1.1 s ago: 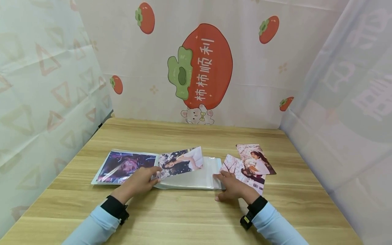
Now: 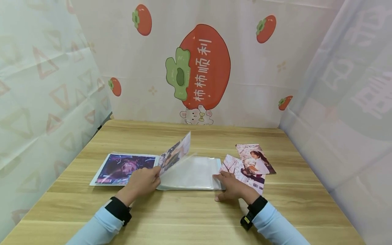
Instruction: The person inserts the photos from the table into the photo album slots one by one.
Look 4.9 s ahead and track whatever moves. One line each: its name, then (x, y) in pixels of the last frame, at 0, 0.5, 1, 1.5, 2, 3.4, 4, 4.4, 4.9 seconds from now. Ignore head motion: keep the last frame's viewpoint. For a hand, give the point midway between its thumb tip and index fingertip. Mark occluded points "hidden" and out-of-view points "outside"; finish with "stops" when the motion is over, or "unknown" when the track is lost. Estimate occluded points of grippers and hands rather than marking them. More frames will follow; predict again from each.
left hand: (154, 179) (155, 178) (149, 174) (144, 173) (128, 168) (105, 175) (109, 183) (113, 184) (113, 184)

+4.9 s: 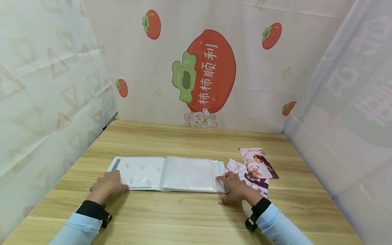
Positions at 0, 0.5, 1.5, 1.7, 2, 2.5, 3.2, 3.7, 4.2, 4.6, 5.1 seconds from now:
photo of ponytailed woman in white: (258, 163) (258, 163) (256, 163) (257, 163) (257, 164) (258, 164) (259, 160) (258, 160) (257, 155) (243, 152) (223, 154)
left hand: (119, 183) (119, 183) (120, 186) (121, 185) (121, 185) (122, 185) (121, 185) (121, 185) (122, 184) (132, 182) (149, 172)
right hand: (215, 191) (216, 185) (262, 172) (262, 173) (263, 176) (266, 175) (273, 167) (272, 166) (270, 163) (255, 160) (235, 162)

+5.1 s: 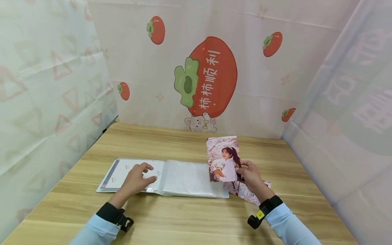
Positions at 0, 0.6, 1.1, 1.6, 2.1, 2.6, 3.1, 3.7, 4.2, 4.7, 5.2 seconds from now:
photo of ponytailed woman in white: (224, 159) (207, 163) (197, 169) (196, 169) (193, 163) (197, 163) (208, 159) (208, 162) (201, 164) (188, 166) (177, 170)
left hand: (150, 175) (174, 173) (179, 175) (178, 176) (177, 174) (176, 178) (150, 180) (128, 184) (125, 187) stops
right hand: (235, 167) (217, 174) (207, 179) (206, 179) (203, 182) (207, 177) (218, 174) (220, 174) (218, 169) (206, 160) (192, 158)

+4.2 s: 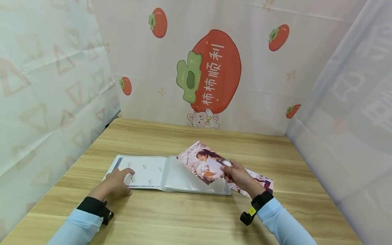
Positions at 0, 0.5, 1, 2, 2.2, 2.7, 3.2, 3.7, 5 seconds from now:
photo of ponytailed woman in white: (204, 163) (191, 165) (179, 168) (174, 171) (172, 171) (170, 171) (170, 173) (170, 174) (152, 173)
right hand: (220, 168) (209, 159) (195, 157) (189, 156) (187, 155) (187, 157) (186, 170) (181, 184) (164, 182)

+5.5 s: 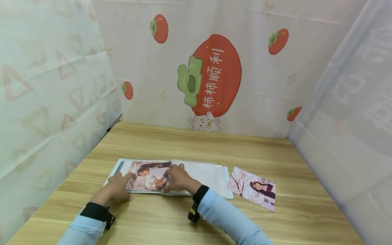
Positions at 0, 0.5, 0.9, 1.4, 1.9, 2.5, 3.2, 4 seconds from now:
photo of ponytailed woman in white: (148, 176) (145, 176) (142, 176) stops
right hand: (159, 186) (155, 186) (151, 184) (150, 182) (156, 181) (162, 181) (199, 173) (254, 180)

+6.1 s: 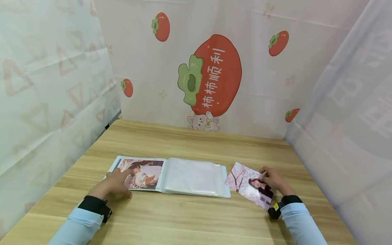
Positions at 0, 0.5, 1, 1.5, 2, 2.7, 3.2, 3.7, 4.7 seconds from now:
photo of woman in dark jacket under blossoms: (250, 185) (250, 181) (242, 176) (223, 176) (203, 183) (199, 184) (191, 185) (176, 184) (153, 170)
left hand: (129, 186) (131, 184) (150, 177) (171, 171) (182, 177) (178, 180) (169, 181) (154, 183) (131, 170)
right hand: (258, 177) (260, 174) (252, 169) (233, 166) (214, 170) (209, 171) (213, 176) (213, 195) (212, 198)

